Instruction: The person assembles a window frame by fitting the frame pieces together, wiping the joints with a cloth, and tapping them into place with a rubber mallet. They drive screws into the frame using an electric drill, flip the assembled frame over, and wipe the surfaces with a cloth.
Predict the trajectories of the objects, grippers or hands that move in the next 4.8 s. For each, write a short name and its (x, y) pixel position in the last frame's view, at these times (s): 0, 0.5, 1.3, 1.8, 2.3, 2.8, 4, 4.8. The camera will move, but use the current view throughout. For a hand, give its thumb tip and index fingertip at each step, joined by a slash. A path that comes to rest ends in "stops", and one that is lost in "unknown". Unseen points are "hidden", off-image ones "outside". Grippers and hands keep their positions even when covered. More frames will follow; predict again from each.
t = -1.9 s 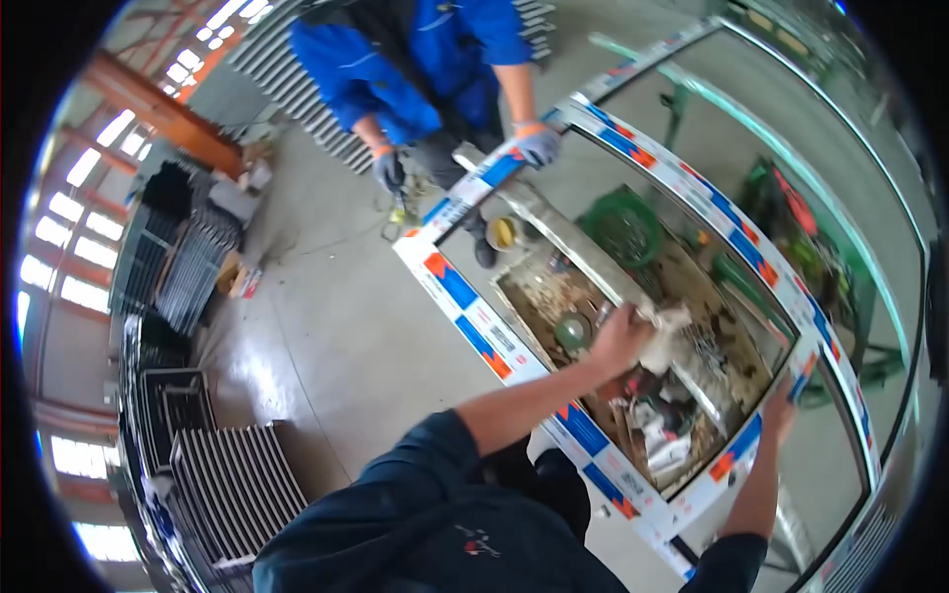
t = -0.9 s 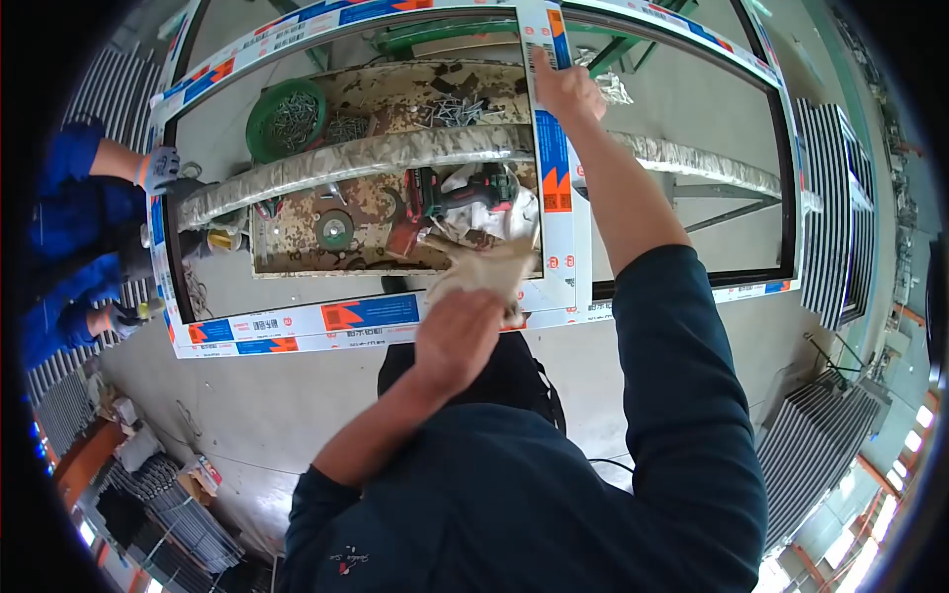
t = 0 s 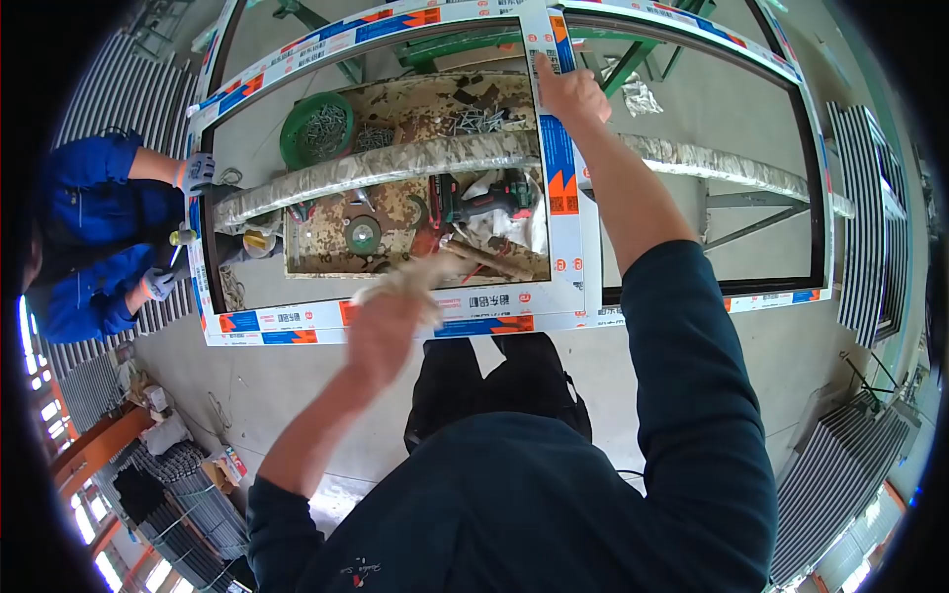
beige cloth: (414, 286) (511, 293) (441, 290) (542, 309) (522, 320) (578, 309) (192, 319) (201, 281)
left hand: (419, 314)/(417, 306) (528, 341)/(536, 332) (483, 326)/(472, 321) (510, 321)/(505, 308) (491, 351)/(491, 343) (543, 353)/(542, 341) (183, 347)/(176, 340) (177, 327)/(172, 319)

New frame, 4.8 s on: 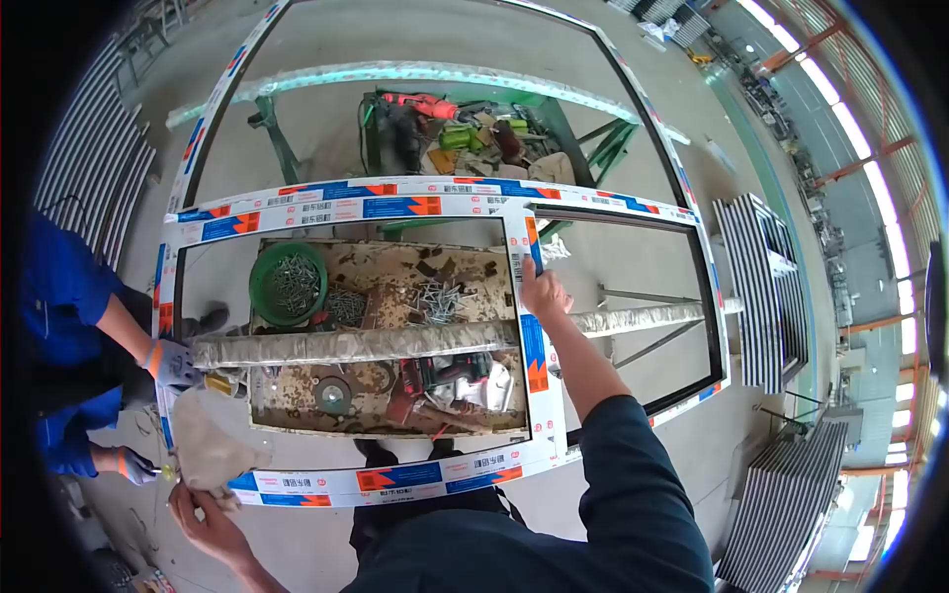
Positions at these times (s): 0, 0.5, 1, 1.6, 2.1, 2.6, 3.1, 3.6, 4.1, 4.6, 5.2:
beige cloth: (209, 443) (235, 470) (157, 276) (176, 241) (166, 293) (163, 343) (169, 360) stops
orange rubber mallet: (424, 414) (424, 414) (424, 414) (424, 414) (424, 414) (424, 414) (427, 413) (434, 418) (515, 438) (640, 318) (583, 182)
left hand: (191, 492)/(180, 480) (226, 505)/(218, 496) (134, 284)/(135, 283) (169, 262)/(167, 252) (162, 328)/(161, 317) (161, 374)/(157, 369) (438, 433)/(436, 423) (429, 422)/(435, 414) (538, 458)/(547, 448) (583, 362)/(584, 329) (583, 358)/(576, 329)
right hand: (527, 259)/(544, 276) (525, 258)/(539, 275) (529, 257)/(544, 278) (532, 258)/(547, 276) (531, 258)/(545, 278) (533, 267)/(543, 266) (533, 258)/(552, 276) (561, 289)/(567, 289) (529, 473)/(536, 466) (642, 354)/(631, 370) (605, 217)/(597, 239)

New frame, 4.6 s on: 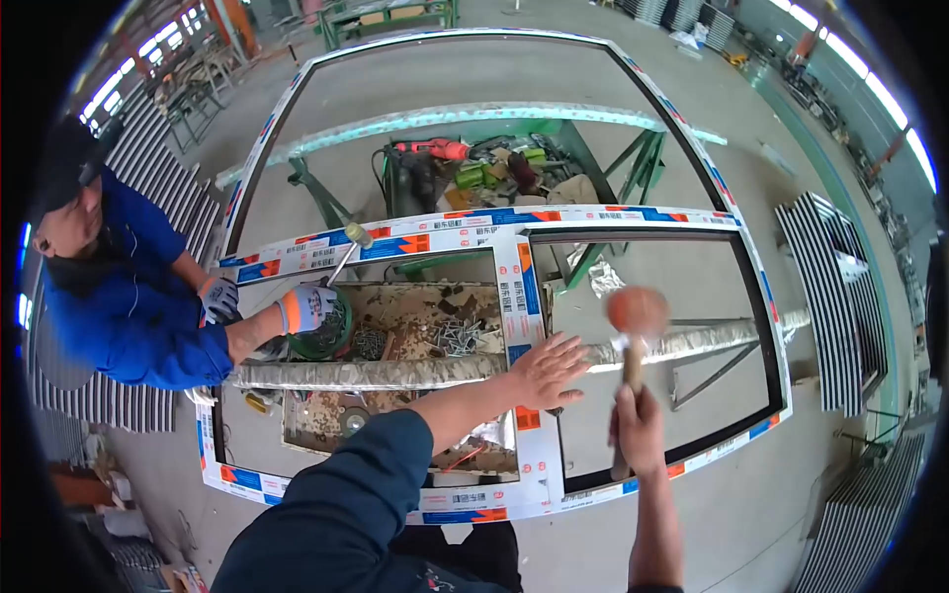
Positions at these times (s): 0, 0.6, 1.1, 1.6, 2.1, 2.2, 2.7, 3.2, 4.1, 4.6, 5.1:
orange rubber mallet: (635, 341) (559, 195) (624, 411) (591, 481) (598, 321) (575, 241) (595, 243) (552, 285) (551, 299) (563, 218) (538, 194)
left hand: (580, 397)/(586, 360) (581, 392)/(578, 360) (581, 386)/(579, 362) (579, 387)/(572, 365) (572, 360)/(567, 338) (573, 359)/(568, 334) (524, 289)/(505, 272) (507, 276)/(492, 283) stops
right hand: (629, 385)/(620, 404) (575, 227)/(577, 255) (627, 452)/(624, 454) (579, 525)/(581, 537) (608, 374)/(610, 396) (585, 296)/(591, 316) (604, 274)/(599, 297) (562, 309)/(572, 314) (550, 314)/(555, 313) (583, 251)/(590, 255) (550, 228)/(562, 234)

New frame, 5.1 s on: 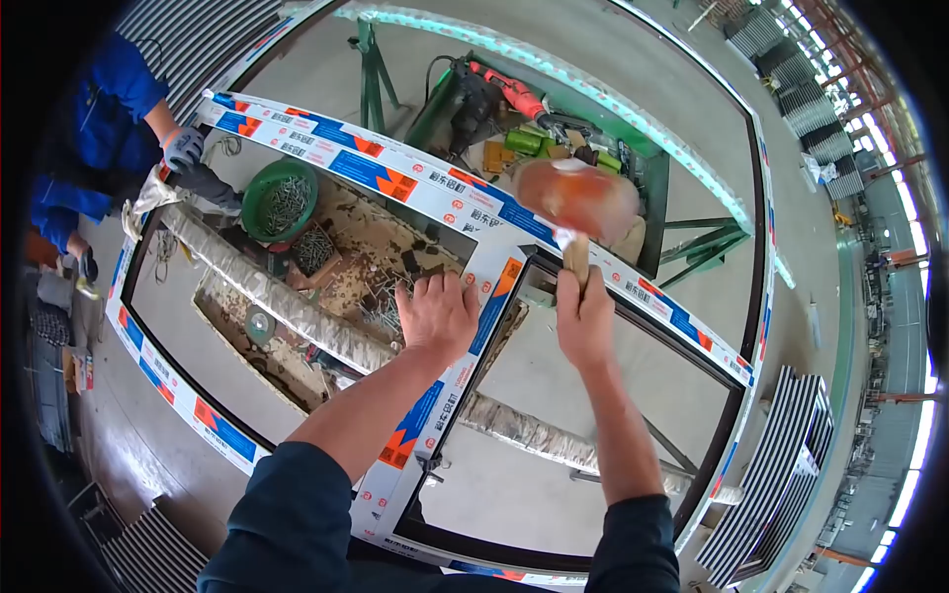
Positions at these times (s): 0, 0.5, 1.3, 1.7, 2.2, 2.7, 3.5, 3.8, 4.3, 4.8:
orange rubber mallet: (575, 219) (543, 222) (533, 245) (504, 298) (484, 345) (450, 405) (450, 457) (433, 489) (377, 460) (408, 283)
left hand: (469, 288)/(452, 289) (470, 287)/(452, 290) (468, 283)/(452, 291) (414, 392)/(401, 369) (377, 453)/(365, 436) (382, 474)/(369, 455) (322, 460)/(315, 451) (321, 459)/(315, 449) (289, 442)/(289, 430) (287, 435)/(284, 423)
right hand: (557, 275)/(568, 287) (545, 273)/(556, 287) (533, 288)/(548, 300) (500, 367)/(524, 376) (461, 438)/(489, 442) (438, 489)/(467, 490) (417, 527)/(444, 534) (399, 549)/(426, 558) (332, 530)/(310, 552) (355, 318)/(365, 330)

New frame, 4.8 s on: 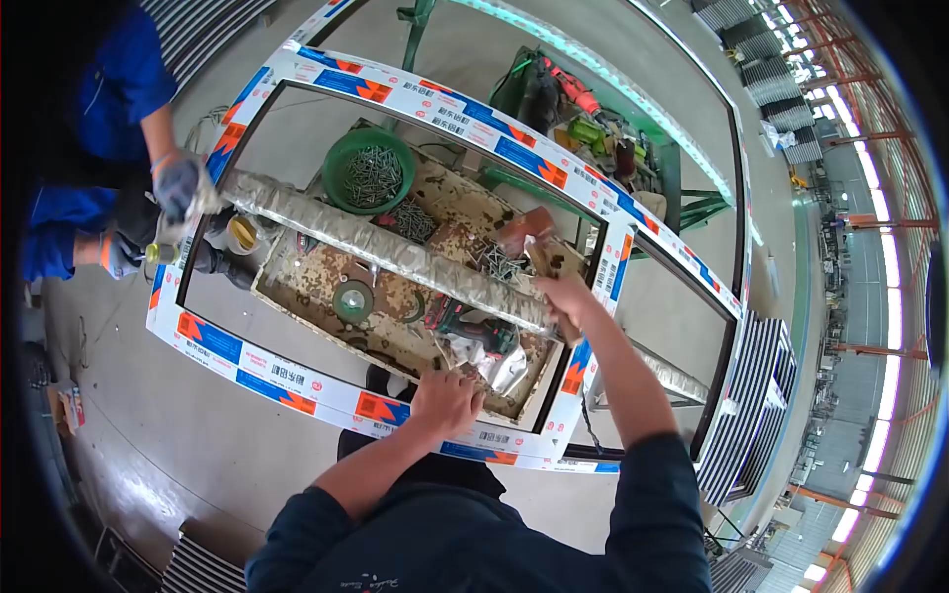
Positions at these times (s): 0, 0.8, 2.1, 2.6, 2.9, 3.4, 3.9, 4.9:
orange rubber mallet: (535, 251) (512, 242) stops
green cordless drill: (473, 329) (473, 329) (481, 359) (548, 427) (573, 436) (594, 418) (569, 384) (532, 337)
metal screw: hidden hidden hidden hidden hidden (544, 252) (557, 269) (575, 243)
left hand: (480, 396)/(461, 389) (479, 393)/(459, 394) (434, 361)/(436, 351) (490, 264)/(488, 265) (499, 276)/(498, 275) (543, 256)/(542, 254) (560, 261)/(559, 260) (578, 255)/(571, 268)
right hand: (534, 282)/(539, 291) (522, 255)/(532, 259) (493, 346)/(486, 346) (542, 433)/(534, 432) (561, 449)/(553, 455) (578, 429)/(570, 428) (544, 398)/(545, 396) (536, 331)/(532, 314)

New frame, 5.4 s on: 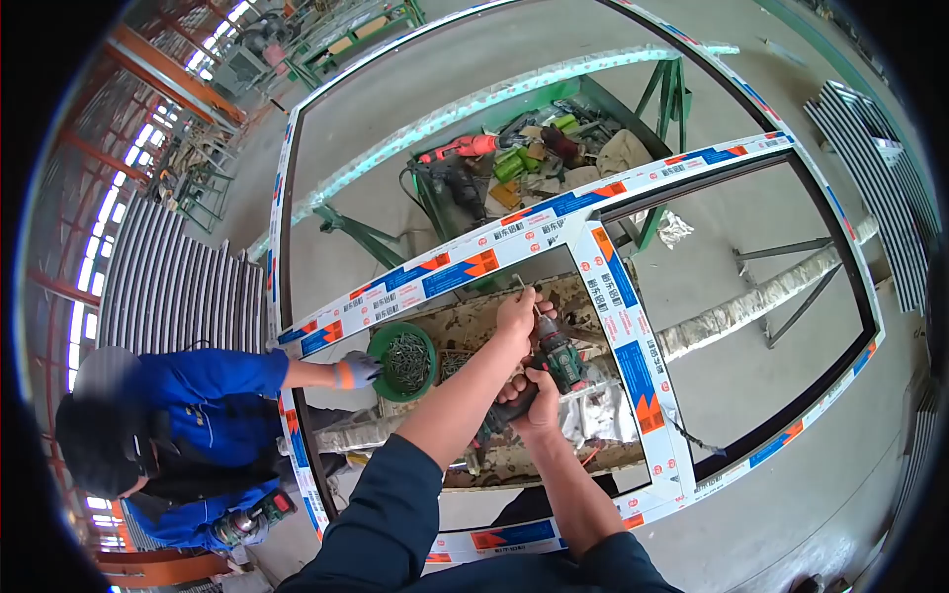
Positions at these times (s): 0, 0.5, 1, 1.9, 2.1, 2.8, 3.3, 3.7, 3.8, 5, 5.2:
green cordless drill: (537, 378) (536, 346) (534, 350) (510, 362) (513, 357) (511, 354) (512, 351) (511, 342) (510, 343) (515, 330) (515, 335)
left hand: (531, 286)/(542, 297) (526, 264)/(534, 274) (525, 263)/(534, 273) (488, 223)/(477, 237) (482, 220)/(476, 241) stops
right hand: (530, 370)/(523, 364) (526, 344)/(522, 358) (527, 344)/(522, 355) (515, 347)/(510, 336) (512, 347)/(507, 344) (511, 344)/(510, 345) (509, 342)/(509, 339) (506, 331)/(504, 336) (504, 333)/(503, 335) (503, 328)/(507, 325) (501, 335)/(509, 327)

